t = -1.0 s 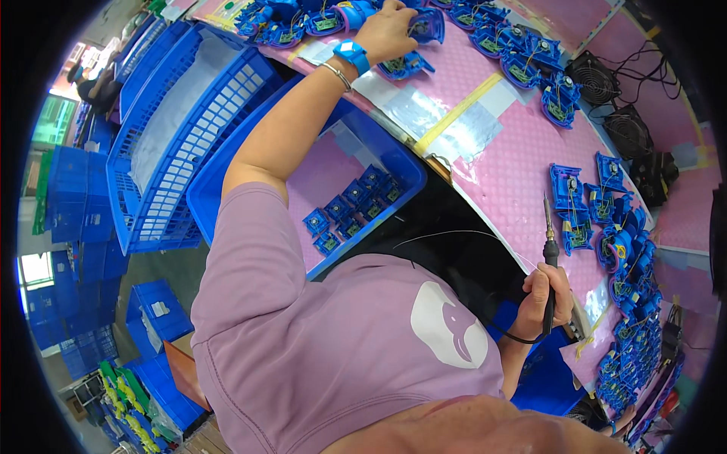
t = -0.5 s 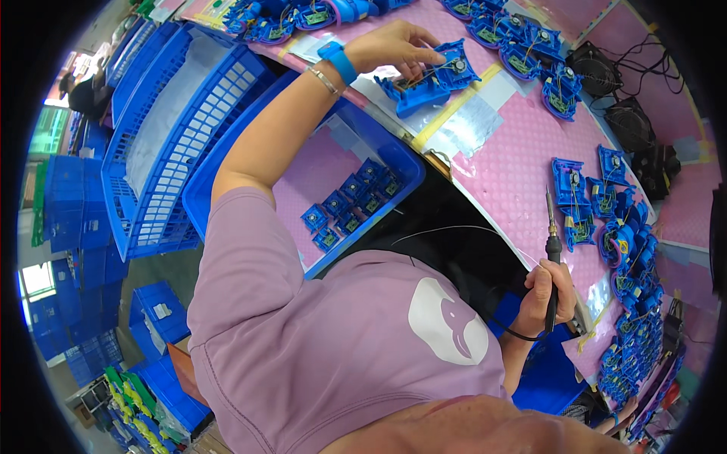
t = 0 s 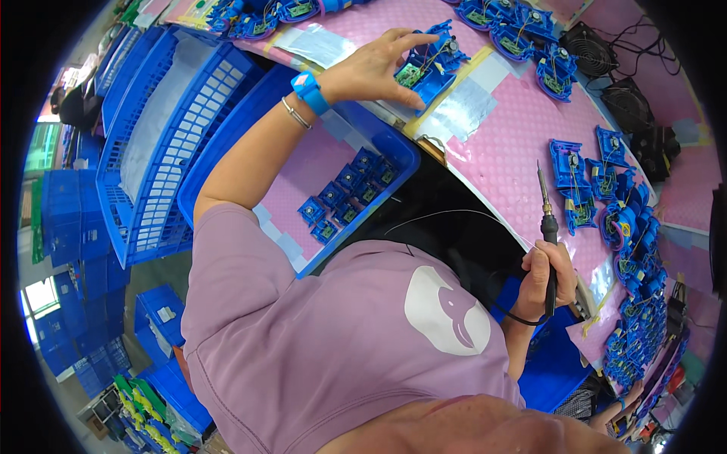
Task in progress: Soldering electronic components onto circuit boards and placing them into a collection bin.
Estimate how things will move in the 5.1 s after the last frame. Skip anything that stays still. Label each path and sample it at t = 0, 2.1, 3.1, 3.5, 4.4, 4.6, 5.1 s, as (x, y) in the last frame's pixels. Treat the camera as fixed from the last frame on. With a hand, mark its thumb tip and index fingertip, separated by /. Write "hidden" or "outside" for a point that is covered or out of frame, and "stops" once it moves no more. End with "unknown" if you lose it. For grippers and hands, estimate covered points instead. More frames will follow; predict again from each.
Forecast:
soldering iron: (550, 230) (549, 251) (556, 240) (550, 232) (550, 249) stops
solder wire: (466, 210) (474, 227) (474, 216) (470, 212) (479, 226) stops
blue toy shell with circuit board: (432, 66) (483, 84) stops
blue toy shell with circuit board: hidden (427, 40) outside (375, 10) (396, 7) (387, 6) (391, 12)
left hand: (420, 105)/(438, 42) (425, 53)/(430, 39) outside (388, 17)/outside (398, 15)/(399, 15) (369, 7)/(374, 5) (378, 13)/(387, 5)
right hand: (535, 250)/(540, 241) (531, 268)/(537, 259) (542, 258)/(547, 249) (536, 252)/(540, 242) (538, 266)/(540, 256) stops

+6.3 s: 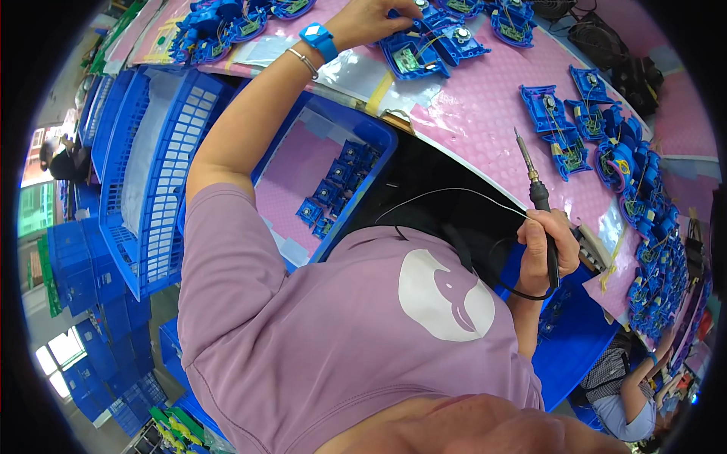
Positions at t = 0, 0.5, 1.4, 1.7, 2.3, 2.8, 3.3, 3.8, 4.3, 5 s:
soldering iron: (540, 199) (545, 203) (554, 188) (544, 155) (518, 146) (496, 152) (486, 153) (528, 166) (519, 167) (524, 179)
solder wire: (457, 190) (459, 192) (451, 187) (443, 173) (424, 176) (415, 174) (402, 172) (439, 169) (434, 172) (439, 180)
blue toy shell with circuit board: (434, 50) (432, 55) (316, 115) (272, 197) (314, 217) (314, 217) (314, 217) hidden hidden hidden
blue toy shell with circuit board: (418, 20) (407, 38) (266, 176) (248, 202) (294, 246) (303, 235) (303, 235) hidden hidden hidden
blue toy shell with circuit board: hidden hidden hidden hidden hidden hidden (282, 2) outside (343, 21) (343, 21)
blue toy shell with circuit board: hidden hidden hidden hidden hidden hidden hidden (257, 14) (307, 21) (316, 39)
left hand: (396, 22)/(412, 16) (407, 39)/(419, 32) (304, 76)/(303, 61) (268, 199)/(262, 196) (307, 231)/(301, 230) (313, 232)/(301, 224) (277, 20)/(274, 10) outside (316, 21)/(323, 7) (336, 14)/(337, 13)
right hand: (529, 220)/(530, 209) (533, 225)/(534, 212) (557, 218)/(554, 206) (555, 186)/(548, 175) (527, 173)/(524, 165) (493, 178)/(490, 168) (479, 179)/(479, 170) (523, 187)/(519, 179) (515, 189)/(511, 180) (519, 200)/(515, 190)

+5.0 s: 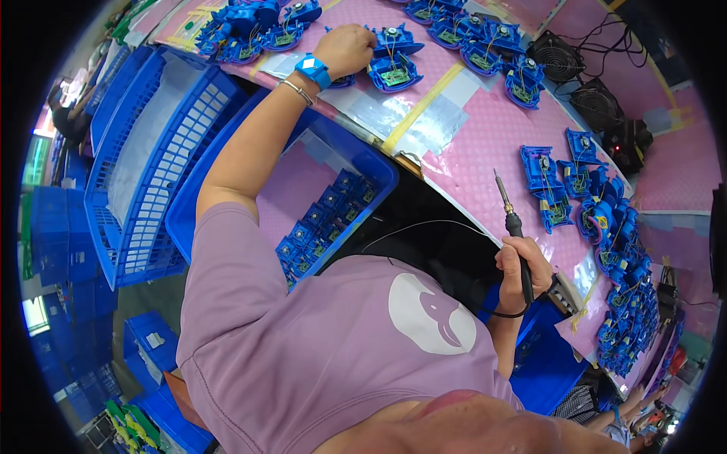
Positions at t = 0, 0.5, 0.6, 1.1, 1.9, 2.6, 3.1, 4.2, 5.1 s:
soldering iron: (515, 228) (591, 209) (599, 197) (557, 203) (545, 207) (526, 208) (539, 237) (534, 233) (539, 237)
solder wire: (440, 221) (511, 194) (516, 192) (471, 212) (450, 226) (434, 221) (450, 234) (452, 229) (461, 231)
blue toy shell with circuit board: (393, 59) (396, 60) (395, 60) (317, 115) (319, 166) (325, 162) stops
blue toy shell with circuit board: (344, 66) (348, 64) (347, 67) (296, 107) (301, 180) (308, 179) stops
blue toy shell with circuit board: hidden hidden hidden hidden hidden (282, 32) (342, 20) stops
blue toy shell with circuit board: hidden hidden hidden hidden hidden hidden (284, 37) (299, 20) (294, 25)
left hand: (369, 47)/(369, 45) (374, 52)/(378, 45) (375, 54)/(380, 47) (304, 109)/(305, 104) (311, 167)/(310, 167) (262, 57)/(251, 47) (336, 31)/(327, 20) (299, 14)/(297, 15) (302, 13)/(301, 12)
right hand: (508, 245)/(505, 237) (581, 233)/(577, 225) (588, 226)/(585, 215) (553, 230)/(549, 220) (550, 227)/(545, 221) (527, 228)/(520, 228) (534, 257)/(530, 251) (526, 252)/(527, 244) (535, 255)/(532, 248)

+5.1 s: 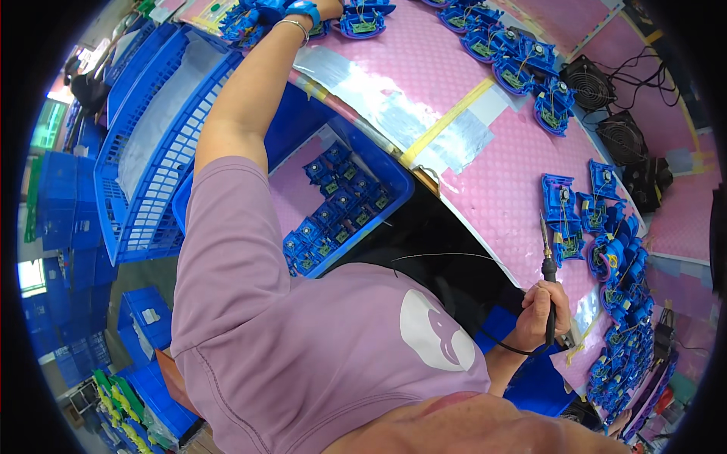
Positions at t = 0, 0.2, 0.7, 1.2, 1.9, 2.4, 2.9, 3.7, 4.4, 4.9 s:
soldering iron: (549, 271) (548, 270) (549, 270) (544, 274) (558, 261) (552, 256) (542, 256) (544, 271) (537, 264) (531, 260)
solder wire: (471, 254) (470, 254) (469, 252) (463, 256) (464, 250) (458, 248) (451, 246) (459, 254) (451, 251) (443, 250)
blue toy shell with circuit board: (363, 18) (363, 18) (363, 18) (373, 39) (288, 186) (301, 192) stops
blue toy shell with circuit board: (323, 18) (326, 17) (334, 16) (338, 36) (270, 182) (284, 201) (280, 208) stops
blue toy shell with circuit board: hidden hidden hidden hidden hidden hidden (276, 13) (342, 36) (325, 42) (329, 46)
blue toy shell with circuit board: hidden hidden hidden hidden hidden hidden hidden (279, 35) (295, 31) (299, 41)
left hand: (332, 7)/(331, 5) outside (357, 9)/(360, 6) (356, 37)/(361, 30) (276, 190)/(277, 184) (298, 194)/(297, 190) (263, 17)/outside (330, 39)/(346, 33) (301, 27)/(316, 19) (311, 41)/(315, 34)
right hand: (542, 289)/(540, 282) (542, 288)/(540, 281) (542, 286)/(540, 280) (533, 290)/(536, 282) (556, 283)/(554, 271) (551, 278)/(547, 271) (535, 274)/(531, 269) (535, 288)/(534, 281) (527, 282)/(528, 274) (521, 279)/(521, 270)

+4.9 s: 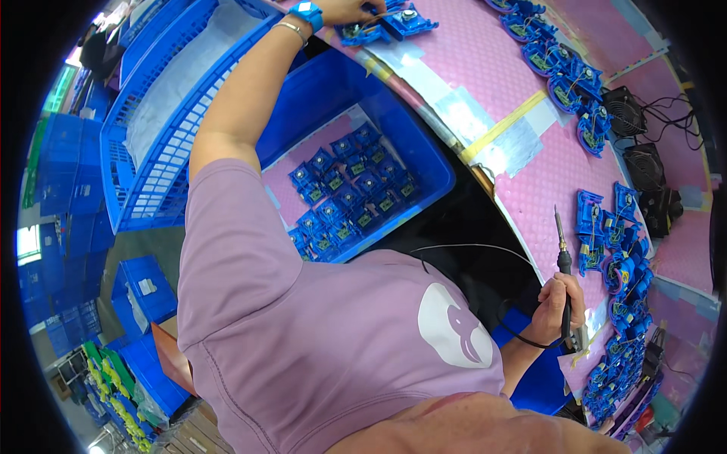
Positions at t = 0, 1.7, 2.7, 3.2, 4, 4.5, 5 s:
soldering iron: (565, 264) (579, 105) (586, 309) (589, 305) (585, 283) (574, 276) (576, 309)
solder wire: (486, 245) (514, 139) (549, 288) (533, 283) (509, 267) (507, 261) (519, 283)
blue toy shell with circuit board: (593, 128) hidden (590, 131) (593, 152) (331, 131) hidden hidden
left hand: (371, 17)/(376, 10) (529, 322)/(529, 350) (602, 138)/(598, 122) (571, 159)/(580, 160) (327, 134)/(330, 128) (430, 61)/(433, 50) (573, 112)/(580, 111)
right hand: (554, 280)/(555, 273) (544, 95)/(538, 70) (570, 322)/(577, 319) (581, 323)/(581, 313) (584, 304)/(581, 294) (569, 293)/(568, 287) (568, 325)/(569, 318)

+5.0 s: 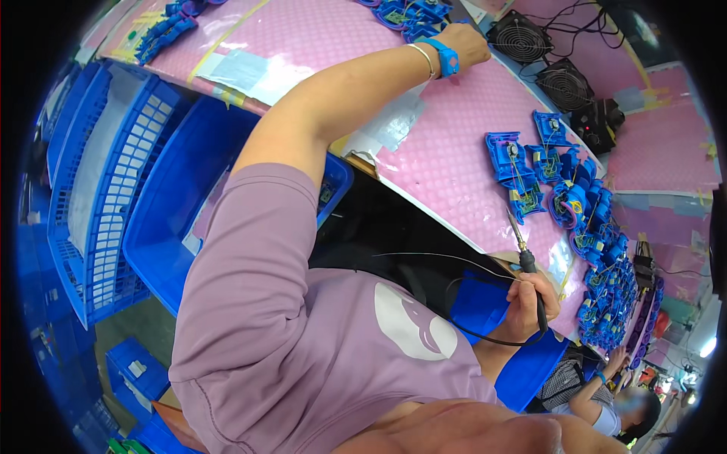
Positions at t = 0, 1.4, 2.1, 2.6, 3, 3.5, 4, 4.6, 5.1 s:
soldering iron: (528, 264) (490, 224) (521, 246) (494, 220) (506, 269) (525, 312) (536, 340) (546, 316) (545, 306)
solder wire: (452, 257) (408, 238) (442, 242) (406, 235) (413, 261) (441, 285) (485, 313) (505, 295) (504, 283)
blue toy shell with circuit board: (423, 20) hidden (446, 23) (179, 223) (202, 227) hidden hidden hidden hidden
left hand: (467, 58)/(475, 54) (247, 118)/(251, 111) (433, 36)/(446, 28) (185, 216)/(189, 211) (202, 219)/(204, 218) (317, 180)/(323, 173) (447, 145)/(459, 142) (497, 176)/(505, 176) (522, 186)/(529, 185)
right hand: (523, 284)/(523, 276) (492, 244)/(489, 240) (518, 262)/(513, 261) (501, 242)/(494, 233) (510, 291)/(505, 280) (523, 334)/(524, 318) (526, 358)/(530, 347) (535, 331)/(536, 325) (531, 322)/(536, 316)

